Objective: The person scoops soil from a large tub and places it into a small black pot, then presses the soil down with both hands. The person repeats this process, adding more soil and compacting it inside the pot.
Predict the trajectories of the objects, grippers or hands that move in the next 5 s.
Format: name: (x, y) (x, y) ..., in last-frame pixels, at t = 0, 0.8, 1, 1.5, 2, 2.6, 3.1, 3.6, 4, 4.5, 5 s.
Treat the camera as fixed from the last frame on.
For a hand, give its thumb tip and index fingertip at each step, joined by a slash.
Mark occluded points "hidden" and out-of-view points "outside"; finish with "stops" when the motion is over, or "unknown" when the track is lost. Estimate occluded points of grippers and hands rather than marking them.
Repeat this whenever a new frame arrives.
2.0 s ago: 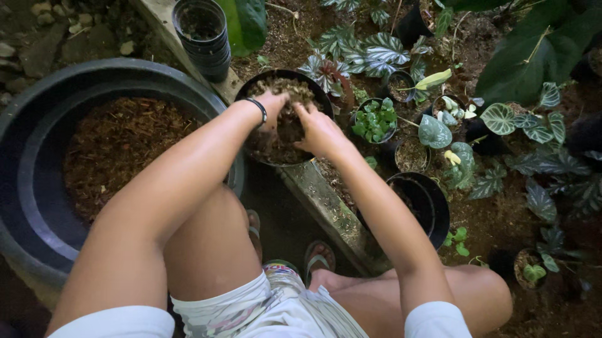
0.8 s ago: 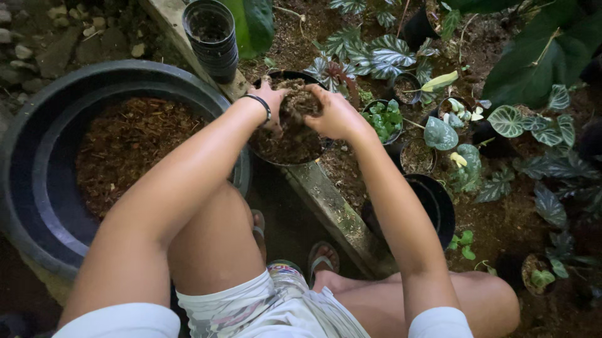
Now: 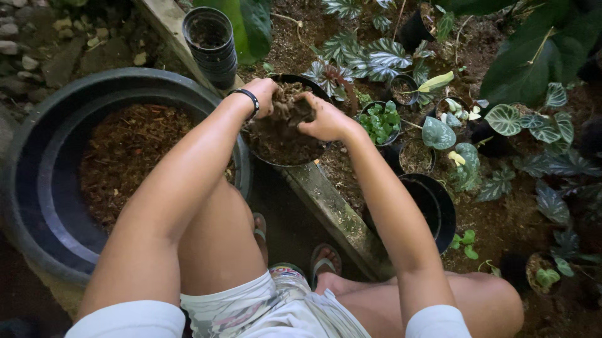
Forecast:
clump of damp brown mossy soil: hidden hidden hidden hidden (408, 219) (384, 203) (385, 211) (390, 210) (381, 209) (385, 215) (380, 212)
left hand: (267, 108)/(272, 99) (288, 105)/(289, 92) (294, 105)/(292, 87) (303, 99)/(292, 94) (317, 101)/(316, 82) (322, 112)/(320, 94) (323, 114)/(319, 95) (322, 115)/(318, 97) (325, 113)/(321, 97) (323, 117)/(322, 99) (327, 120)/(326, 103)
right hand: (301, 126)/(297, 97) (290, 115)/(295, 95) (296, 107)/(297, 92) (307, 124)/(306, 108) (404, 204)/(407, 186) (375, 218)/(402, 195) (376, 210)/(388, 186) (388, 224)/(403, 196) (375, 223)/(397, 199) (375, 214)/(395, 206) (371, 226)/(385, 211)

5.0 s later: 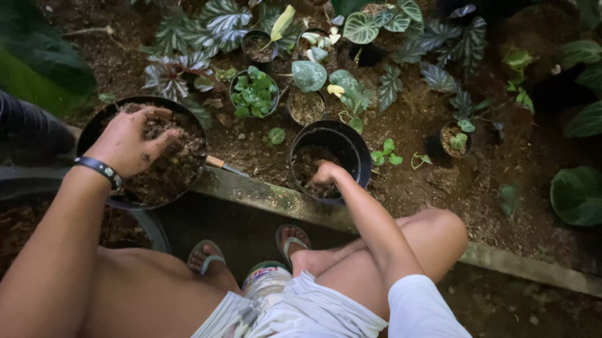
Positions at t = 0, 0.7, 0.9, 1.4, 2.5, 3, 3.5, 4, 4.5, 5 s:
clump of damp brown mossy soil: (311, 169) (334, 159) (339, 153) (329, 151) (330, 151) (326, 152) (333, 153) (337, 148) (334, 149) (333, 158)
left hand: (177, 135)/(167, 115) (336, 153)/(330, 142) (328, 137)/(323, 140) (337, 138)/(326, 146) (337, 135)/(329, 143) (321, 138)/(322, 147) (327, 132)/(328, 146) (300, 143)/(328, 134) (326, 137)/(329, 130) (321, 133)/(318, 126)
right hand: (310, 187)/(316, 165) (326, 156)/(324, 149) (334, 149)/(329, 146) (341, 139)/(332, 140) (346, 138)/(330, 143) (337, 145)/(328, 146) (342, 141)/(332, 142) (357, 138)/(346, 133) (345, 141)/(333, 144) (339, 148)/(326, 140)

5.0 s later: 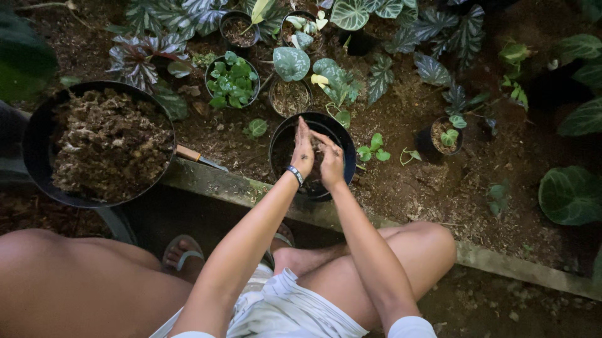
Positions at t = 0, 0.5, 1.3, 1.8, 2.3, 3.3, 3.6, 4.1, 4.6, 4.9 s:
clump of damp brown mossy soil: (317, 153) (325, 151) (323, 149) (323, 148) (326, 152) (315, 144) (315, 145) (315, 146) (324, 149) (304, 144)
left hand: (305, 126)/(303, 117) (317, 119)/(324, 121) (307, 89)/(309, 87) (284, 119)/(278, 101) (344, 142)/(337, 127) (321, 135)/(319, 134) (316, 135)/(318, 132) (316, 136)/(319, 133) (318, 118)/(320, 123) (294, 123)/(314, 127)
right hand: (323, 144)/(310, 135) (339, 140)/(322, 130) (342, 140)/(325, 130) (344, 137)/(322, 128) (339, 136)/(324, 130) (325, 135)/(317, 136) (323, 135)/(312, 135) (323, 136)/(314, 135) (336, 130)/(322, 130) (301, 147)/(305, 126)

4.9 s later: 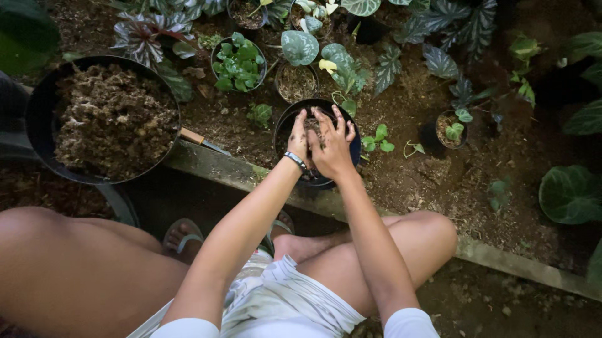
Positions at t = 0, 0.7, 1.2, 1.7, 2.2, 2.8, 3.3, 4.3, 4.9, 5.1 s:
clump of damp brown mossy soil: (313, 131) (315, 134) (312, 133) (313, 134) (311, 132) (289, 90) (96, 80) (87, 93) (82, 88) (89, 88)
left hand: (304, 110)/(323, 115) (298, 113)/(321, 119) (294, 112)/(318, 117) (296, 112)/(320, 117) (294, 110)/(316, 114) (280, 70)/(292, 63) (89, 56)/(84, 65) (94, 105)/(97, 89) (83, 112)/(71, 84) (110, 107)/(95, 86)
right hand: (310, 134)/(315, 113) (316, 145)/(322, 132) (334, 134)/(332, 125) (340, 135)/(339, 129) (348, 132)/(346, 124) (289, 83)/(286, 70) (79, 64)/(77, 50) (95, 101)/(57, 73) (106, 105)/(64, 65) (104, 112)/(89, 93)

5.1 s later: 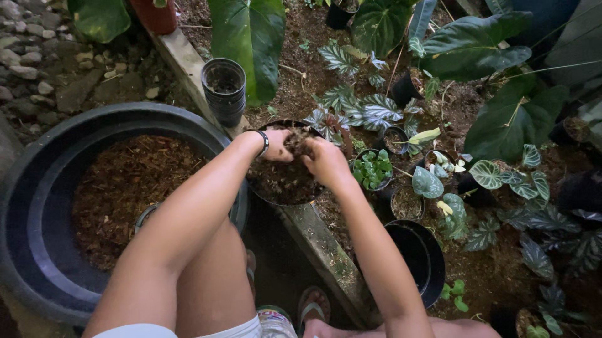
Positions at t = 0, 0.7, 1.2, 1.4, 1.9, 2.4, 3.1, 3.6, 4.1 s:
left hand: (290, 156)/(290, 141) (276, 173)/(292, 136) (279, 153)/(283, 145) (280, 159)/(289, 143) (286, 148)/(286, 140) (304, 145)/(301, 142) (308, 152)/(310, 139) (298, 130)/(301, 133) (303, 139)/(302, 138)
right hand: (305, 160)/(305, 147) (295, 184)/(300, 132) (311, 165)/(307, 147) (306, 167)/(318, 130) (318, 160)/(318, 150) (318, 147)/(319, 138) (314, 149)/(315, 149) (313, 157)/(312, 153) (313, 148)/(312, 148)

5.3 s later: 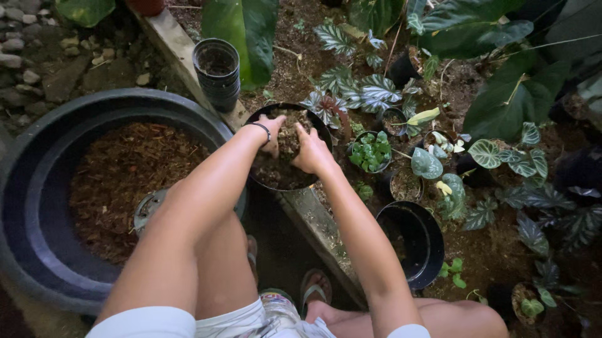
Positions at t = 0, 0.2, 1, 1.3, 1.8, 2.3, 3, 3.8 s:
left hand: (276, 158)/(283, 119) (275, 148)/(279, 132) (273, 140)/(275, 132) (272, 139)/(276, 126) (281, 132)/(289, 121) (299, 137)/(298, 124) (326, 147)/(336, 135) (348, 182)/(360, 174)
right hand: (294, 163)/(298, 120) (299, 152)/(300, 122) (302, 143)/(295, 123) (303, 140)/(301, 117) (316, 138)/(309, 115) (304, 145)/(306, 132) (368, 233)/(390, 222) (386, 236)/(394, 224)

